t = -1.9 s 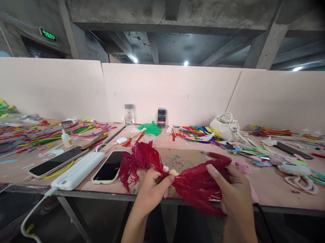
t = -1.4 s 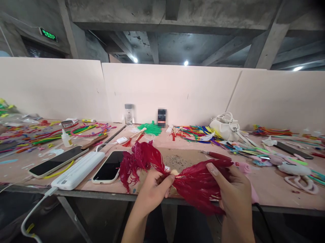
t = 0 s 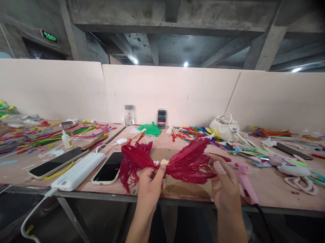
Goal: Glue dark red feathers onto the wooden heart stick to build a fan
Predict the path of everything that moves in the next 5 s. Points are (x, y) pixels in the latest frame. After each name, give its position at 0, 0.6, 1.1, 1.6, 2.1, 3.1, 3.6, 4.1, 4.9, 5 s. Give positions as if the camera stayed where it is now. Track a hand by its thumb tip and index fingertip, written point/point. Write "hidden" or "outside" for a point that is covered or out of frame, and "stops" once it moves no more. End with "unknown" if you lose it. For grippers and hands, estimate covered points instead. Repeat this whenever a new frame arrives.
dark red feather fan on wooden heart stick: (172, 167) (174, 171) (177, 174) (181, 177) (181, 178) (175, 171) (176, 172) (174, 170) (162, 161) (162, 161)
left hand: (168, 163)/(161, 180) (171, 166)/(167, 184) (174, 169)/(171, 182) (177, 176)/(174, 182) (180, 174)/(172, 186) (173, 167)/(168, 178) (175, 167)/(169, 181) (173, 165)/(165, 187) (163, 159)/(157, 164) (162, 159)/(156, 164)
right hand: (215, 161)/(208, 156) (209, 162)/(211, 158) (208, 164)/(209, 168) (214, 165)/(215, 169) (211, 162)/(210, 164) (207, 160)/(213, 146) (200, 163)/(201, 156) (198, 162)/(200, 156) (213, 161)/(211, 155) (213, 161)/(212, 155)

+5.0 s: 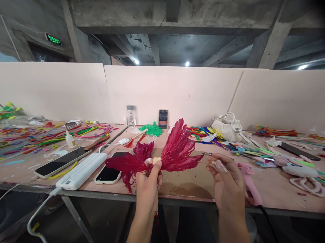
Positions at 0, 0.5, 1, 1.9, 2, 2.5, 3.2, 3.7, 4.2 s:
dark red feather fan on wooden heart stick: (164, 161) (179, 174) (184, 182) (186, 182) (186, 183) (185, 183) (173, 168) (180, 178) (186, 171)
left hand: (164, 159)/(158, 163) (179, 169)/(169, 176) (184, 177)/(175, 181) (186, 180)/(177, 190) (186, 180)/(178, 189) (185, 181)/(172, 180) (171, 165)/(165, 171) (180, 174)/(173, 181) (185, 171)/(179, 165)
right hand: (216, 161)/(214, 155) (210, 162)/(213, 158) (219, 164)/(220, 168) (220, 162)/(223, 164) (221, 162)/(224, 163) (220, 163)/(225, 164) (233, 163)/(224, 155) (209, 161)/(205, 158) unknown

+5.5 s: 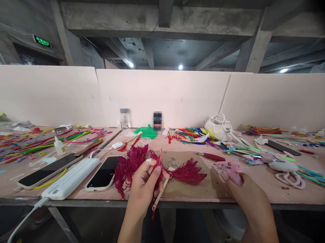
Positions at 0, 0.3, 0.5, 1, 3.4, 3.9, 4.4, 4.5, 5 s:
single dark red feather: (157, 175) (159, 173) (158, 174) (154, 183) (154, 179) (148, 200) (184, 196) (203, 209) hidden
pink hot glue gun: (232, 172) (223, 164) (224, 182) hidden (194, 167) (226, 173) stops
left hand: (162, 165)/(162, 170) (165, 168)/(163, 173) (164, 171)/(165, 177) (162, 178)/(166, 184) (153, 178)/(155, 170) (151, 175)/(159, 168) (178, 195)/(189, 205) (185, 205)/(192, 226) (172, 179)/(167, 179)
right hand: (225, 173)/(235, 176) (215, 170)/(215, 170) (206, 183)/(205, 181) unknown

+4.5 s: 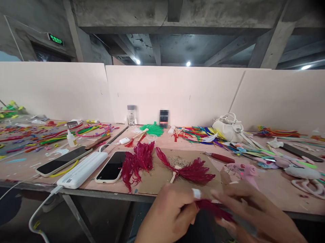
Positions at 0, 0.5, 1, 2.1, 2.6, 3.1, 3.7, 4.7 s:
dark red feather fan on wooden heart stick: (184, 171) (185, 165) (174, 157) (187, 178) (185, 179) (185, 182) (184, 179) (185, 182)
single dark red feather: (213, 209) hidden hidden (227, 170) (222, 170) (217, 170) (211, 167) hidden
left hand: (194, 204)/(201, 225) (179, 176)/(173, 176) (177, 163)/(174, 170) (183, 177)/(182, 189) (186, 174)/(178, 190) (185, 178)/(178, 185) (181, 174)/(177, 182) (184, 180)/(180, 179)

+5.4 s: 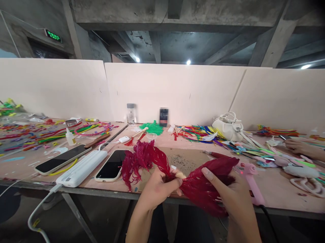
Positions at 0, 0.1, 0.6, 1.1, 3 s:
dark red feather fan on wooden heart stick: (186, 181) (186, 181) (185, 182) (182, 177) (186, 170)
left hand: (187, 179)/(180, 180) (186, 180)/(179, 179) (186, 182)/(176, 176) (181, 175)/(176, 176) (184, 173)/(181, 175)
right hand: (204, 167)/(208, 171) (204, 167)/(208, 171) (203, 167)/(207, 170) (207, 165)/(209, 164) unknown

